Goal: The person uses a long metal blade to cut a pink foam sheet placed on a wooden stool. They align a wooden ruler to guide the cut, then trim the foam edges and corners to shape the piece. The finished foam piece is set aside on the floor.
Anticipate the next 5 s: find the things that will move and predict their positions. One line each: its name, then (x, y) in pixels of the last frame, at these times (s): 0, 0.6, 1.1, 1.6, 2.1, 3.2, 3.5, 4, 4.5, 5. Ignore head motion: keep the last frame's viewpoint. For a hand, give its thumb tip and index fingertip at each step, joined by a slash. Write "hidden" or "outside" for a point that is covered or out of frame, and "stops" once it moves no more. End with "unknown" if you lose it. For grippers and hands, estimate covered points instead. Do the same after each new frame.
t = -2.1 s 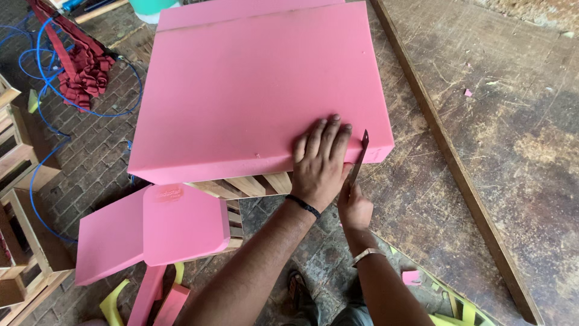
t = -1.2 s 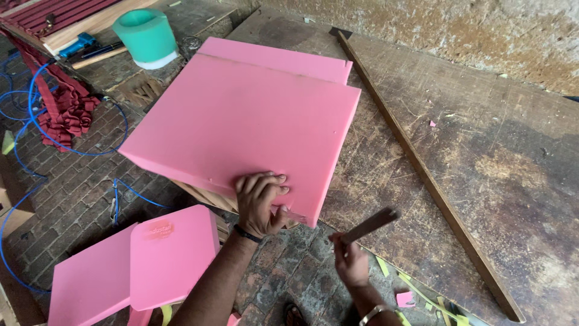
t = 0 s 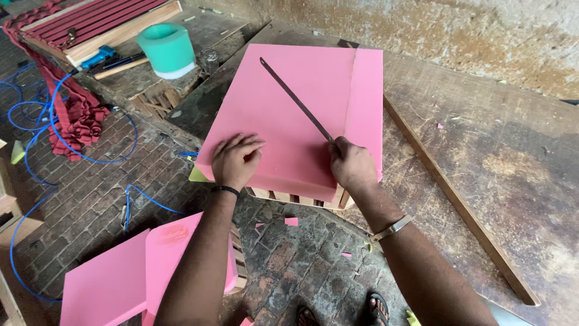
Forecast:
long metal blade: (298, 102) (425, 92) (441, 151) (426, 162) (460, 143) (305, 65) (297, 88) (304, 97) (292, 135) (304, 140)
long wooden ruler: (430, 163) (430, 163) (430, 163) (438, 146) (456, 156) (337, 129) (334, 136) (323, 132) (306, 139) (272, 122)
slatted wooden stool: (303, 199) (352, 204) (383, 164) (332, 206) stops
left hand: (259, 149)/(262, 140) (392, 172)/(363, 129) (381, 164)/(374, 119) (379, 161)/(376, 118) (372, 162)/(377, 121) (363, 172)/(360, 175) (361, 181)/(359, 180) (308, 154)/(309, 152) (263, 148)/(267, 146) (203, 113)/(215, 118)
right hand: (333, 145)/(336, 149) (420, 148)/(413, 136) (454, 176)/(456, 172) (444, 178)/(449, 184) (462, 170)/(472, 175) (328, 113)/(328, 109) (325, 122)/(333, 120) (334, 128)/(335, 127) (328, 137)/(329, 125) (317, 133)/(323, 124)

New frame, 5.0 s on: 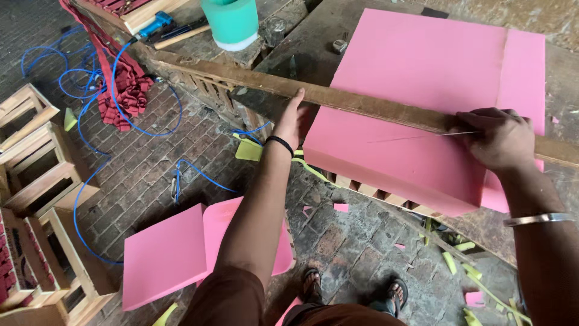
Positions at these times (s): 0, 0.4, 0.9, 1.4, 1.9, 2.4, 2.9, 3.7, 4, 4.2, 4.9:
long metal blade: (425, 137) (424, 162) (497, 134) outside outside outside outside outside outside outside outside
long wooden ruler: (398, 113) (380, 131) (382, 130) (377, 131) (377, 134) (375, 134) (377, 133) (381, 135) (379, 134) stops
left hand: (299, 95)/(305, 101) (295, 112)/(301, 115) (293, 120)/(297, 120) (287, 115)/(291, 120) (288, 112)/(291, 114) (288, 110)/(291, 111) (290, 108)/(291, 115) (292, 112)/(294, 119) stops
right hand: (448, 130)/(455, 120) (453, 150)/(453, 137) (505, 168)/(512, 178) (534, 168)/(524, 181) (535, 186)/(524, 194) (536, 189)/(524, 197) (535, 186)/(527, 192) (539, 183)/(536, 188) (537, 183)/(532, 189) stops

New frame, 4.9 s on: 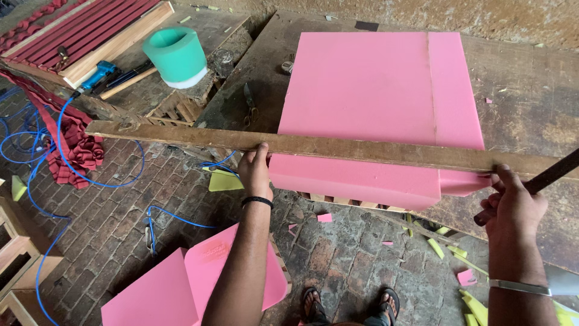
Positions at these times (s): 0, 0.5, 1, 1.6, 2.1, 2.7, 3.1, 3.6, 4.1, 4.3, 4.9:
long metal blade: (561, 168) (559, 166) outside outside (400, 156) (346, 156) (351, 159) (321, 158) (363, 153) (363, 151) (392, 157)
long wooden ruler: (351, 149) (347, 150) (340, 150) (341, 150) (349, 149) (349, 148) (348, 151) (345, 152) (369, 144) (380, 143) (392, 147)
left hand: (263, 145)/(267, 153) (262, 146)/(265, 152) (258, 145)/(260, 150) (257, 144)/(259, 149) (244, 135)/(238, 135) (339, 149)/(343, 134) (324, 148)/(330, 141) (325, 149)/(331, 142) (341, 134)/(338, 125) (363, 138)/(336, 125) (357, 135)/(347, 133)
right hand: (502, 166)/(501, 175) (500, 167)/(500, 175) (497, 168)/(498, 176) (495, 171)/(492, 179) (457, 196)/(450, 183) (382, 169)/(384, 161) (380, 162)/(382, 151) (376, 162)/(345, 157) (424, 164)/(390, 157) (408, 165)/(391, 158) (448, 166)/(419, 161)

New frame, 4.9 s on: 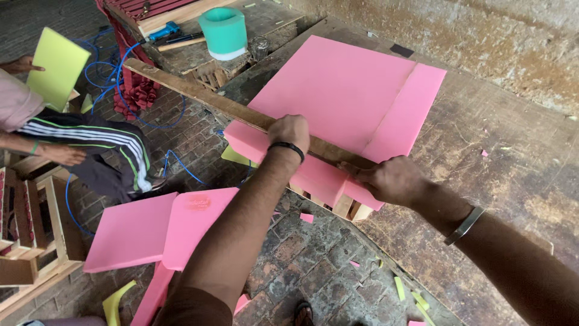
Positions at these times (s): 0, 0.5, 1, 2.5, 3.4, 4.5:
long metal blade: (328, 161) (360, 166) (410, 189) (467, 214) (451, 136) outside
long wooden ruler: (335, 154) (351, 156) (363, 162) (371, 168) (367, 153) (540, 261)
left hand: (308, 133)/(302, 129) (344, 146)/(322, 129) (339, 143)/(314, 129) (335, 139)/(317, 128) (356, 137)/(327, 119) (567, 265)/(560, 262)
right hand: (372, 185)/(352, 174) (405, 185)/(376, 166) (472, 215)/(431, 196) (513, 218)/(499, 211) (497, 185)/(483, 188) outside

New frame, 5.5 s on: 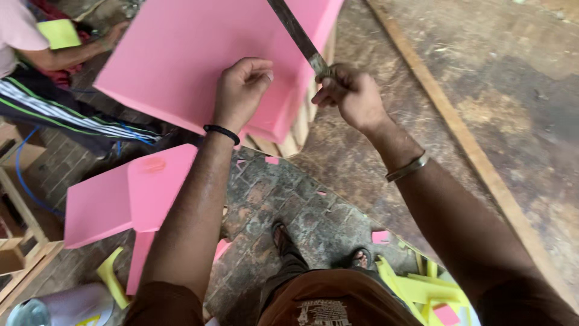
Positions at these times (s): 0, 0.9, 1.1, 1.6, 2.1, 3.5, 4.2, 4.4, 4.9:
long metal blade: (295, 32) (210, 48) (212, 45) (142, 45) (130, 38) (145, 67) (161, 80) (177, 83) (185, 87)
left hand: (271, 75)/(272, 66) (188, 64)/(172, 49) (185, 64)/(172, 49) (149, 58)/(148, 60) (152, 65)/(154, 72) (144, 69)/(146, 76) (144, 65)/(151, 74) (172, 90)/(159, 92) (173, 81)/(160, 83)
right hand: (328, 82)/(323, 86) (257, 87)/(253, 91) (251, 89)/(246, 84) (175, 61)/(172, 47) (158, 48)/(156, 39) (156, 63)/(159, 70) (167, 73)/(172, 80) (186, 78)/(190, 85) (190, 85)/(195, 91)

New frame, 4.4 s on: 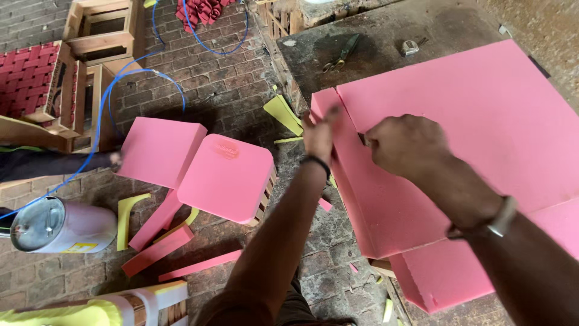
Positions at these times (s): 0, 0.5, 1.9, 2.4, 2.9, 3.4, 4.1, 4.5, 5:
long metal blade: (363, 139) (370, 149) (391, 196) (407, 224) (403, 224) (414, 236) (440, 290) (434, 311) (393, 287)
notched pink foam strip: (355, 186) (357, 184) (350, 152) (352, 155) (346, 145) (352, 152) (350, 151) (350, 146) (310, 179)
left hand: (329, 124)/(307, 112) (351, 127)/(326, 114) (364, 152)/(325, 132) (370, 158)/(327, 137) (380, 157)/(329, 130) (383, 165)/(330, 137) (379, 163)/(331, 137) (375, 161)/(327, 137) (329, 196)/(292, 165)
right hand: (380, 144)/(372, 147) (380, 153)/(374, 156) (407, 208)/(393, 203) (428, 241)/(419, 235) (422, 238)/(412, 233) (423, 247)/(423, 247) (469, 307)/(447, 292) outside (431, 322)/(429, 298)

